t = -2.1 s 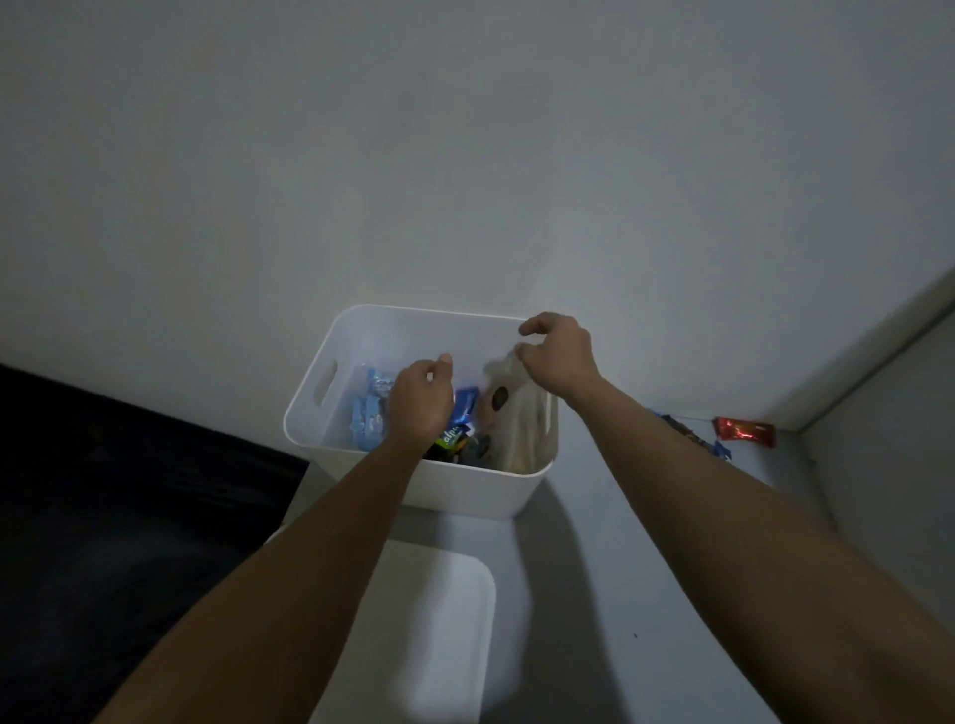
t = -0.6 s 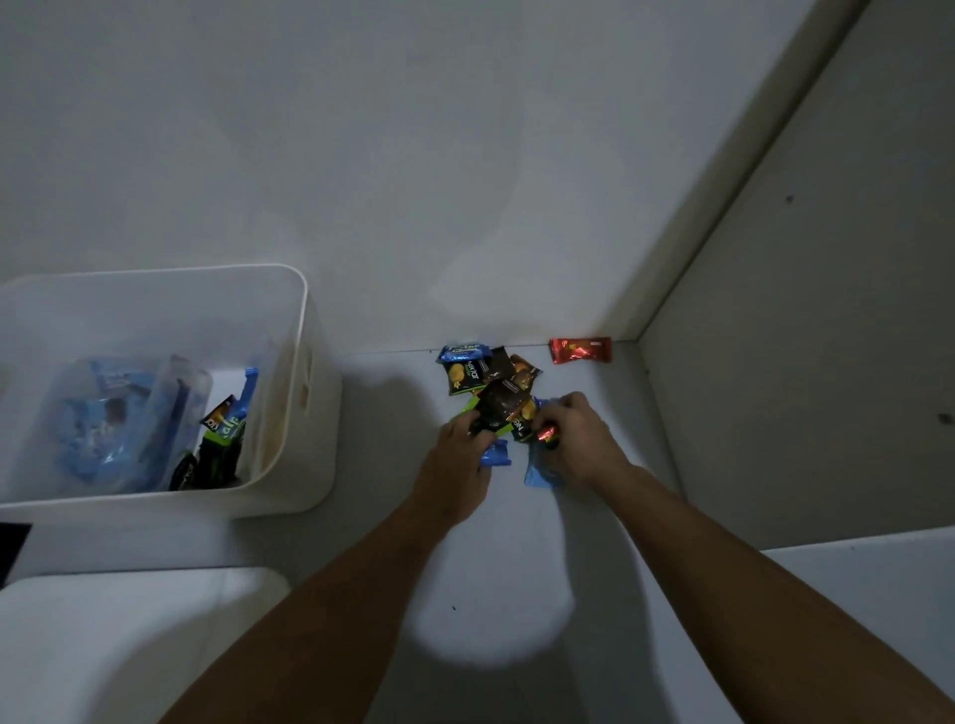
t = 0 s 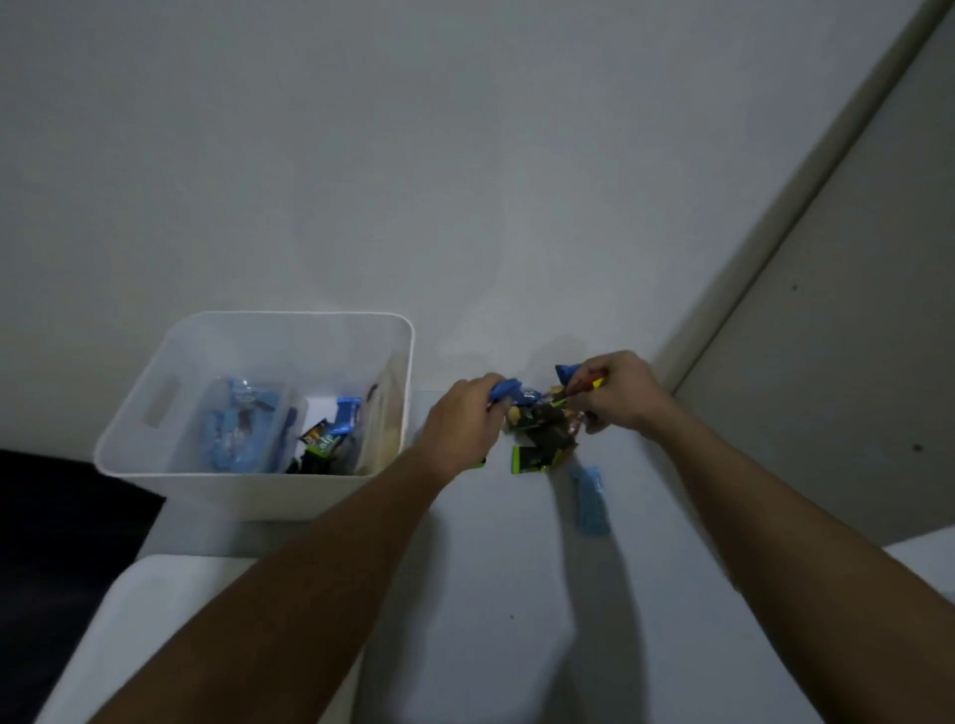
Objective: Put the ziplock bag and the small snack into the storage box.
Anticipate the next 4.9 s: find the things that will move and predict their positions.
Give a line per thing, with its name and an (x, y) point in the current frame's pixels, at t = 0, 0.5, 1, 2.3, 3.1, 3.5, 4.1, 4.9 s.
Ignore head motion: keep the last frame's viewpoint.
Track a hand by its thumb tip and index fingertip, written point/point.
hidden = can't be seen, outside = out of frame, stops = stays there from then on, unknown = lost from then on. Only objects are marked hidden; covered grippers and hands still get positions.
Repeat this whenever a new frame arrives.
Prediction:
bunch of blue and dark snack packets: (500, 397) (333, 387) (331, 412) (331, 412) (331, 412) (331, 412) hidden hidden
bunch of red-yellow, black and blue snack packets: (576, 385) (379, 338) (318, 447) (318, 447) (318, 447) (318, 447) hidden hidden
bunch of green-black and blue snack packets: (528, 440) (528, 440) hidden (534, 431) (515, 454) (502, 464) (377, 342) (332, 412)
bunch of light blue and red snack packets: (591, 500) (591, 500) (591, 500) (591, 500) (582, 465) (578, 477) (446, 346) (358, 389)
left hand: (506, 396)/(510, 383) (308, 380)/(311, 377) (261, 387)/(275, 384) (548, 480)/(535, 393) (529, 476)/(518, 447) (508, 478)/(503, 463) (387, 348)/(378, 333) (338, 396)/(330, 399)
right hand: (573, 406)/(571, 397) (364, 359)/(355, 354) (351, 369)/(343, 349) (581, 482)/(597, 392) (581, 471)/(586, 438) (578, 480)/(583, 466) (439, 352)/(452, 352) (454, 363)/(456, 351)

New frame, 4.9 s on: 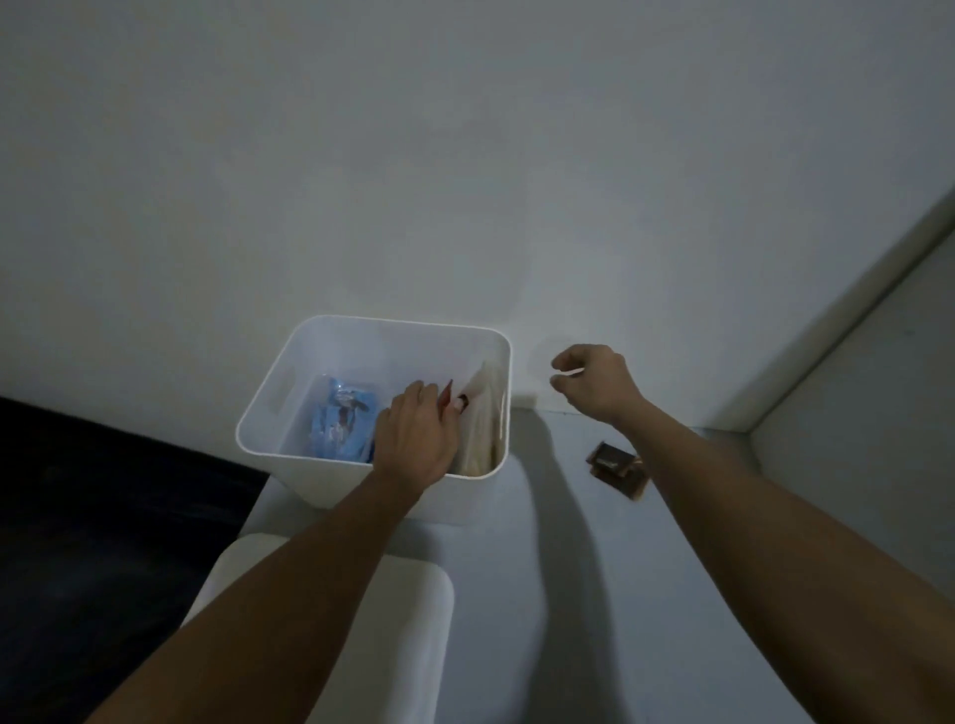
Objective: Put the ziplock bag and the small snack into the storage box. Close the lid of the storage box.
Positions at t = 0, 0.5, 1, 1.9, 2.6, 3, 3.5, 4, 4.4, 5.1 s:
white plastic box lid: (358, 642) (358, 642) (358, 642) (358, 642) (358, 642) (358, 642) (358, 642) (285, 677) (269, 600) (339, 410)
bunch of green-black and blue snack packets: (432, 415) (403, 451) (403, 451) (403, 451) (403, 451) (403, 451) hidden hidden hidden hidden
bunch of light blue and red snack packets: (446, 397) (420, 414) (420, 414) (420, 414) (420, 414) (420, 414) (420, 414) (420, 414) (420, 414) hidden
brown snack packet: (610, 461) (610, 461) (612, 475) (575, 421) (426, 425) (428, 432) (428, 432) (428, 432) (428, 432) hidden
brown and orange snack packet: (630, 479) (626, 476) (622, 490) (609, 457) (457, 396) (445, 405) (445, 405) (445, 405) (445, 405) hidden
left hand: (450, 400)/(437, 403) (608, 456)/(604, 424) (595, 486)/(606, 466) (579, 429)/(574, 421) (397, 393)/(395, 387) (264, 421)/(265, 417) (230, 533)/(227, 536) (197, 610)/(196, 621) (149, 514)/(157, 535) (223, 366)/(235, 372)
right hand: (555, 379)/(555, 368) (652, 474)/(656, 462) (632, 490)/(636, 459) (629, 467)/(642, 450) (464, 369)/(474, 376) (462, 404)/(468, 415) (429, 589)/(438, 599) (406, 623)/(419, 635) (422, 546)/(426, 550) (493, 385)/(502, 365)

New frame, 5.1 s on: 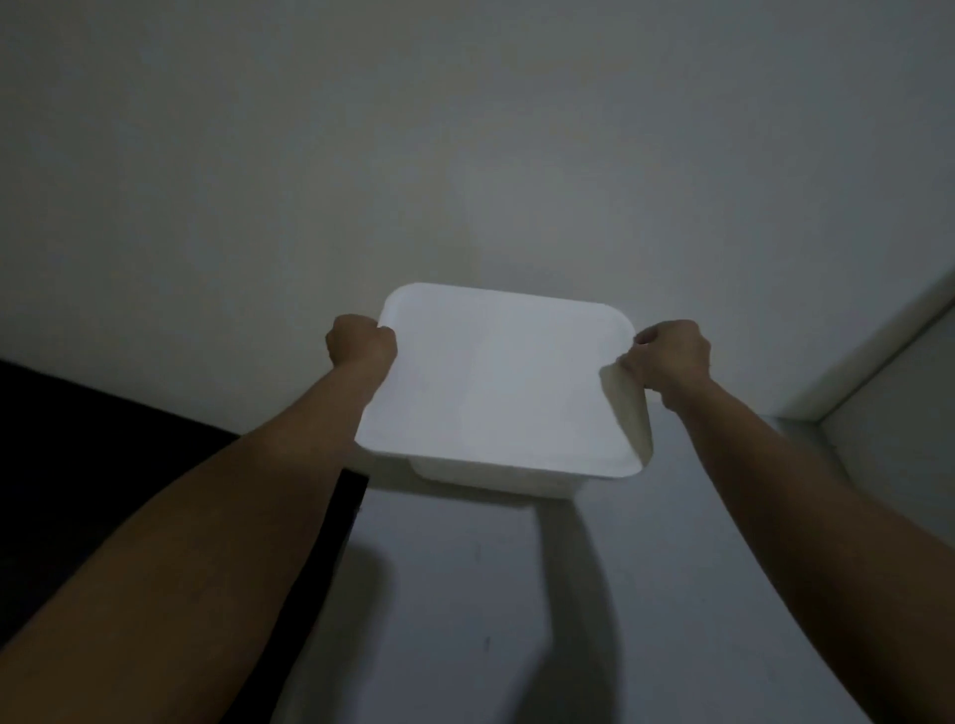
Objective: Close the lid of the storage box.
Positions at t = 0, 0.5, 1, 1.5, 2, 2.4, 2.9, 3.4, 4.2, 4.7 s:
white plastic box lid: (504, 379) (509, 356) (511, 365) (511, 369) (513, 371) (515, 370) (514, 371) (512, 372) (511, 379) (513, 369)
left hand: (374, 343)/(389, 348) (400, 337)/(414, 327) (408, 336)/(404, 326) (414, 337)/(404, 326) (423, 348)/(412, 337) (493, 387)/(459, 353) (475, 368)/(445, 331) (487, 337)/(450, 302) (483, 350)/(463, 327) (513, 458)/(509, 370)
right hand: (630, 361)/(632, 344) (627, 343)/(621, 346) (626, 354)/(629, 340) (627, 355)/(627, 343) (607, 366)/(617, 358) (557, 393)/(577, 371) (550, 396)/(579, 370) (549, 341)/(580, 320) (548, 356)/(578, 329) (545, 454)/(541, 367)

